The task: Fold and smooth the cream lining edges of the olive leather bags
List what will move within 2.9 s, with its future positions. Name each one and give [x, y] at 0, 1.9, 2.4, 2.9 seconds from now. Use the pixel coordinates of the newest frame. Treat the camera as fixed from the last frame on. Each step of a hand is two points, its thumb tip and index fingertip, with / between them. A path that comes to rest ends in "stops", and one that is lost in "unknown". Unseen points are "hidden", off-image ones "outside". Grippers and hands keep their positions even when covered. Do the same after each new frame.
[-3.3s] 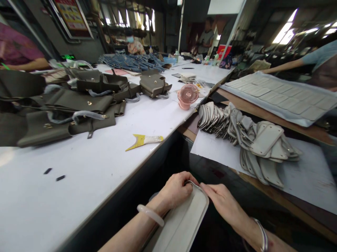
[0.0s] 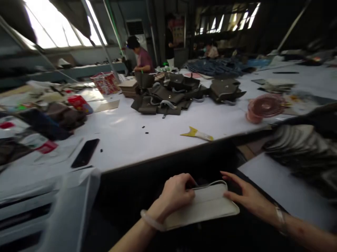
olive leather bag with cream lining: [200, 205] [212, 206] [204, 202] [196, 204]
left hand: [191, 192]/[197, 186] [211, 192]/[222, 186] [208, 201]/[217, 187] [215, 206]/[219, 190]

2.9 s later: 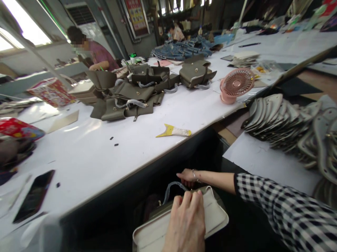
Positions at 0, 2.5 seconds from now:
olive leather bag with cream lining: [179, 221] [188, 229]
left hand: [200, 215]/[202, 194] [150, 201]/[152, 209]
right hand: [174, 174]/[176, 176] [143, 226]/[140, 217]

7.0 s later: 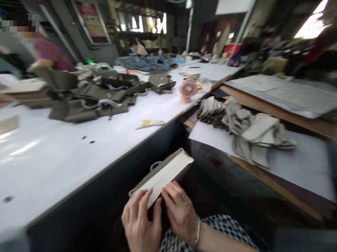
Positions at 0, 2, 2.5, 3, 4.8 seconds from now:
olive leather bag with cream lining: [162, 178] hidden [173, 158] [170, 165] [171, 165]
yellow scraper with curved notch: [150, 124] [150, 124] [150, 124] [150, 124] [196, 166]
left hand: [154, 203]/[148, 194] [158, 130]/[168, 138] [196, 137]/[195, 157] [194, 140]/[189, 159] [193, 155]/[197, 163]

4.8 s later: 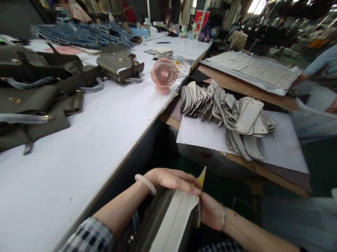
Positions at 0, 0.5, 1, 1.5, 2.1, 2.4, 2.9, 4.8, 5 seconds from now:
olive leather bag with cream lining: [168, 223] [168, 222] [167, 226] [169, 223] [169, 221] [169, 220] [168, 220] [176, 224] [176, 230]
yellow scraper with curved notch: [200, 190] [203, 195] [206, 200] [210, 206] [207, 209] [203, 211] [195, 210] hidden [162, 179]
left hand: [202, 198]/[204, 194] [194, 218]/[204, 192] [190, 206]/[199, 194] [193, 204]/[196, 175] [194, 202]/[196, 171] [191, 200]/[197, 170] [188, 199]/[199, 168] [173, 190]/[180, 191] [174, 191]/[179, 201]

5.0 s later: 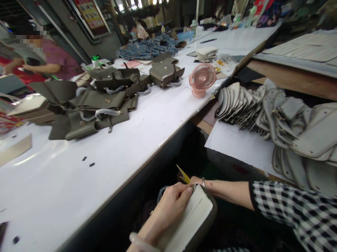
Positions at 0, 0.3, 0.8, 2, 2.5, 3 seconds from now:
olive leather bag with cream lining: [190, 218] [187, 220] [187, 218] [189, 220] [184, 227] [175, 233]
yellow scraper with curved notch: [185, 176] [208, 161] [204, 176] [207, 180] [210, 187] [223, 194]
left hand: [193, 187]/[197, 198] [193, 186]/[196, 200] [190, 187]/[178, 163] [191, 187]/[195, 185] [194, 189]/[199, 181] [190, 184]/[195, 181]
right hand: [183, 177]/[186, 181] [200, 164]/[206, 170] [189, 168]/[201, 166] [188, 172]/[200, 172] [191, 175]/[204, 178] [207, 177]/[222, 194]

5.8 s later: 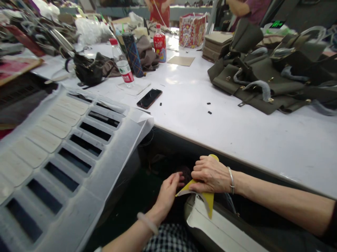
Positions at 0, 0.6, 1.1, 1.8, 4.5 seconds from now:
olive leather bag with cream lining: [224, 228] [228, 233] [234, 241] [244, 244] [244, 243]
yellow scraper with curved notch: [203, 189] [207, 193] [214, 201] [213, 185] [190, 238]
left hand: [176, 173]/[183, 174] [195, 200]/[193, 189] [198, 202]/[198, 190] [199, 200]/[204, 192] unknown
right hand: [188, 187]/[199, 181] [189, 191]/[201, 183] [194, 196]/[205, 190] [217, 186]/[211, 192] [191, 221]/[174, 216]

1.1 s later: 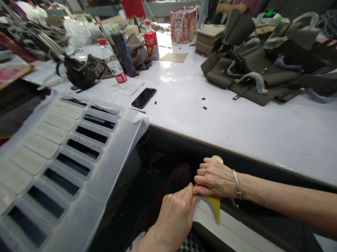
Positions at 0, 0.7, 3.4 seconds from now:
olive leather bag with cream lining: [232, 231] [241, 234] [241, 232]
yellow scraper with curved notch: [212, 195] [209, 179] [189, 231]
right hand: [191, 191]/[203, 184] [213, 180]/[209, 186] [189, 215]/[174, 212]

